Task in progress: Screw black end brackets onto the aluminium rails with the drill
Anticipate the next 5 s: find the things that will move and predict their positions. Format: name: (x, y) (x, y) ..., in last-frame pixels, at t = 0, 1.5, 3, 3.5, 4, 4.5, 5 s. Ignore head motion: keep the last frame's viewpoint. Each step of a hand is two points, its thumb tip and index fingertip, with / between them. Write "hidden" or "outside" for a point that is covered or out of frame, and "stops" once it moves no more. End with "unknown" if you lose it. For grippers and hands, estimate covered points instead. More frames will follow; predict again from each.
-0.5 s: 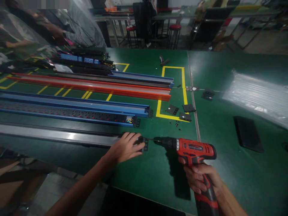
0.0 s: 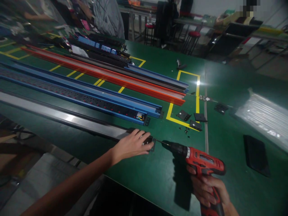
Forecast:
red and black cordless drill: (202, 170) (200, 166) (200, 165) (199, 166) stops
left hand: (147, 153)/(152, 143) (147, 152)/(152, 143) (148, 152)/(152, 142) (148, 151)/(146, 140) (148, 150)/(147, 139) stops
right hand: (202, 179)/(196, 174) (202, 173)/(196, 170) (201, 168)/(191, 166) (188, 164)/(194, 169) (186, 163)/(193, 171) (187, 164)/(193, 173) (187, 163)/(191, 171)

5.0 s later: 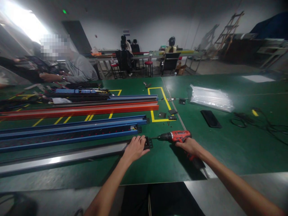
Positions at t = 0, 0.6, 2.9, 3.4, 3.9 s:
left hand: (149, 149)/(146, 141) (149, 150)/(145, 141) (163, 187)/(166, 169) (134, 149)/(130, 138) (135, 150)/(130, 138)

